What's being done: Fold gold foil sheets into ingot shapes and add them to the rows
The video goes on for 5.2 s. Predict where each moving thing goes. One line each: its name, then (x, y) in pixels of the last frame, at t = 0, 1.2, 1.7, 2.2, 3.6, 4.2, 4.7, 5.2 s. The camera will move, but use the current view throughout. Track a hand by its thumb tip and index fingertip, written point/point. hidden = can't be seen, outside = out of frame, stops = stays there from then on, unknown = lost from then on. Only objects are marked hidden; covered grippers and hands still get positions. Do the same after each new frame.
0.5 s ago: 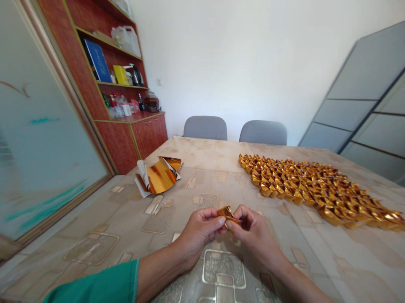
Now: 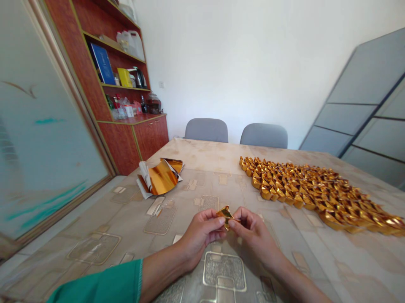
gold foil ingot: (225, 215) (228, 221) (232, 229) (234, 226) (236, 232) (237, 240) stops
left hand: (229, 220)/(222, 221) (233, 222)/(224, 227) (234, 223)/(228, 230) (235, 231)/(227, 228) (232, 231)/(227, 229) (233, 238)/(232, 239) (232, 238)/(234, 236) (234, 239)/(236, 241)
right hand: (230, 218)/(235, 227) (229, 220)/(235, 227) (232, 216)/(236, 226) (235, 213)/(239, 224) (236, 223)/(231, 231) (240, 230)/(238, 241) (242, 231)/(237, 238) (242, 231)/(238, 243)

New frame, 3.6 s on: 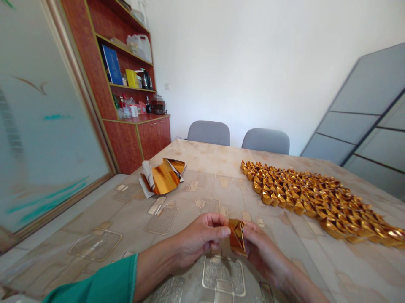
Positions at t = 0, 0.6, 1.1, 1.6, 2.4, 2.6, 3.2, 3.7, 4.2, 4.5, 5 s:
gold foil ingot: (237, 236) (238, 243) (239, 241) (238, 244) (236, 235) (233, 234) (227, 231) (228, 230) (225, 231) (226, 231) (227, 223)
left hand: (234, 234)/(228, 232) (235, 240)/(233, 242) (234, 240)/(236, 239) (236, 242)/(237, 245) (229, 233)/(228, 231) (230, 231)/(229, 223) (233, 231)/(224, 223) (229, 228)/(225, 220) (229, 225)/(223, 222) (230, 230)/(224, 223) (227, 223)/(227, 219)
right hand: (238, 226)/(232, 234) (242, 233)/(239, 244) (244, 234)/(238, 242) (244, 234)/(239, 246) (241, 229)/(236, 233) (239, 229)/(234, 232) (235, 228)/(235, 234) (235, 227)/(234, 232) (234, 229)/(233, 234) (234, 229)/(233, 232) (236, 226)/(235, 226)

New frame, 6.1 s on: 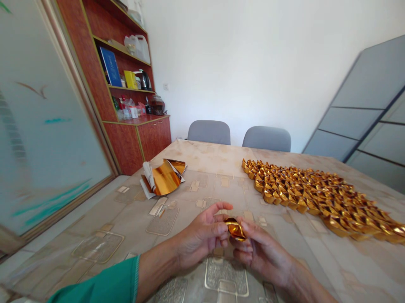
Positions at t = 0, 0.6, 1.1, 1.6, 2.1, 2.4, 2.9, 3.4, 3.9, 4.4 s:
gold foil ingot: (235, 229) (230, 231) (229, 235) (226, 235) (227, 231) (226, 231) (227, 233) (233, 225) (237, 232) (229, 219)
left hand: (230, 229)/(229, 209) (230, 228)/(228, 220) (231, 226)/(230, 222) (231, 230)/(227, 223) (229, 227)/(227, 220) (228, 226)/(227, 221) (234, 235)/(227, 224) (227, 224)/(226, 214) (233, 230)/(227, 221) (225, 220)/(223, 210)
right hand: (243, 226)/(237, 227) (239, 228)/(235, 235) (236, 229)/(237, 236) (233, 229)/(234, 238) (235, 227)/(234, 236) (234, 226)/(233, 234) (232, 227)/(232, 236) (240, 224)/(235, 229) (234, 224)/(233, 232) (242, 214)/(232, 224)

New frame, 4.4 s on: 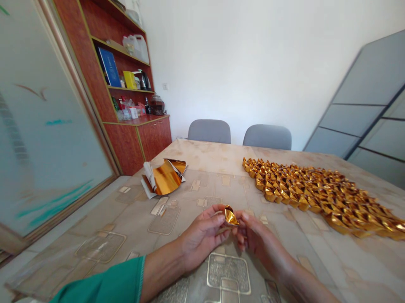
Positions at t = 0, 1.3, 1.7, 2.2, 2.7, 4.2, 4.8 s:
gold foil ingot: (230, 217) (233, 223) (231, 215) (232, 216) (253, 215) hidden hidden
gold foil sheet with white back: (167, 178) (167, 178) (167, 178) (167, 178) (167, 178) (169, 178) (158, 172)
left hand: (227, 218)/(224, 209) (230, 223)/(226, 213) (229, 219)/(224, 208) (232, 220)/(228, 210) (222, 214)/(222, 206) (172, 182)/(172, 174) (166, 180)/(164, 182)
right hand: (244, 212)/(234, 223) (240, 219)/(235, 221) (240, 220)/(237, 219) (233, 225)/(233, 222) (254, 219)/(253, 221) (256, 202)/(254, 206) (244, 212)/(239, 216)

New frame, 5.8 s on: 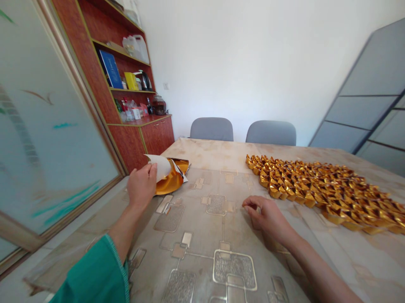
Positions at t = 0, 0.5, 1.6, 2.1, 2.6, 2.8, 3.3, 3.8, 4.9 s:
gold foil sheet with white back: (159, 166) (211, 179) (238, 231) (238, 220) (236, 221) (236, 221) (237, 220) (239, 218) (233, 217)
left hand: (155, 165)/(155, 173) (206, 198)/(216, 189) (219, 233)/(227, 234) (221, 228)/(219, 231) (217, 223)/(225, 209) (217, 223)/(226, 212) (215, 222)/(226, 214) (233, 234)/(247, 230) (221, 238)/(235, 230)
right hand: (248, 207)/(244, 212) (253, 190)/(237, 196) (263, 252)/(239, 240) (257, 226)/(252, 235) (251, 220)/(255, 229) (252, 221)/(259, 229) (251, 219)/(256, 223) (252, 220)/(256, 224) unknown

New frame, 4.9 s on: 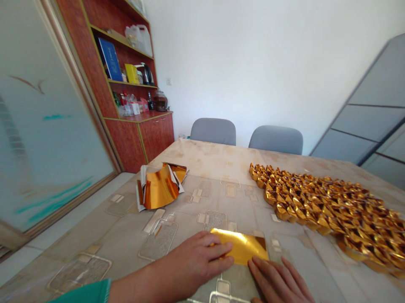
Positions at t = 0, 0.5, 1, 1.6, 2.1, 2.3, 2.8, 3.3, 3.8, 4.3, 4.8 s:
gold foil sheet with white back: (235, 247) (237, 249) (238, 245) (237, 241) (238, 260) (241, 266) stops
left hand: (220, 274)/(237, 264) (212, 270)/(219, 265) (221, 260)/(218, 260) (223, 254)/(220, 255) (222, 273)/(216, 277) (219, 278)/(215, 284) (224, 264)/(216, 262) (220, 260)/(216, 260) (219, 262)/(214, 259) (218, 260)/(214, 252) (219, 292)/(241, 281)

